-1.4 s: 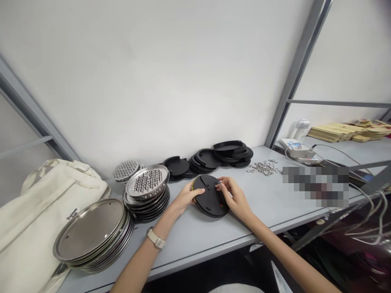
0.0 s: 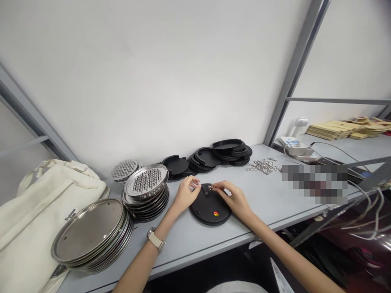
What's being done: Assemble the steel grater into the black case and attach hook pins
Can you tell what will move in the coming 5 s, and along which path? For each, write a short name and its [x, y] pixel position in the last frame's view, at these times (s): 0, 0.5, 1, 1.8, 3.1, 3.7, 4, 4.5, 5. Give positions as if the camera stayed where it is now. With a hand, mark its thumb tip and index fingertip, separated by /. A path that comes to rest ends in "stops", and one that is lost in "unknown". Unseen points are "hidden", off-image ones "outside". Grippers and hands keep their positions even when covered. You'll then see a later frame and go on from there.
left hand: [199, 187]/[200, 183] [208, 189]/[209, 190] [208, 190]/[209, 190] [204, 186]/[205, 187] [207, 194]/[204, 188] [209, 196]/[203, 188] [209, 199]/[206, 189] [208, 187]/[208, 187] [209, 189]/[207, 187]
right hand: [217, 189]/[214, 189] [215, 191]/[214, 191] [216, 190]/[213, 190] [215, 190]/[214, 190] [217, 190]/[215, 191] [219, 189]/[218, 189] [220, 186]/[220, 187] [215, 193]/[214, 194] [212, 196]/[209, 193]

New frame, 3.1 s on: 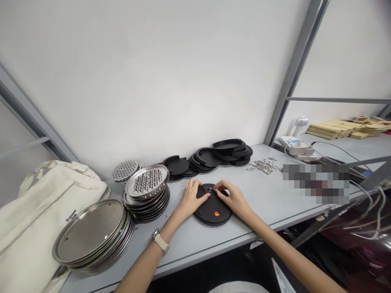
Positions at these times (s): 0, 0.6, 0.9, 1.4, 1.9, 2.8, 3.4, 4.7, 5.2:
round black case with steel grater: [211, 204] [211, 204] [211, 208] [210, 210] [210, 210] [211, 209] [206, 213] [201, 214] [201, 214]
left hand: [208, 194]/[204, 188] [210, 196]/[204, 188] [210, 200]/[207, 189] [209, 187]/[209, 187] [209, 189]/[208, 187] [210, 199]/[206, 196] stops
right hand: [218, 190]/[216, 191] [220, 189]/[219, 189] [221, 186]/[221, 187] [216, 193]/[215, 194] [213, 196]/[210, 193] [219, 189]/[217, 190] [217, 192]/[217, 195] [214, 193]/[217, 199] [214, 193]/[216, 199]

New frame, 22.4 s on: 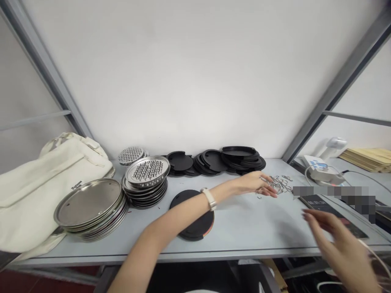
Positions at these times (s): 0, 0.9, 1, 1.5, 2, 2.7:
left hand: [267, 187]/[276, 181] [208, 193]/[209, 188] [206, 205]/[204, 199] [204, 207]/[199, 204] [204, 207]/[200, 205] [204, 207]/[202, 203]

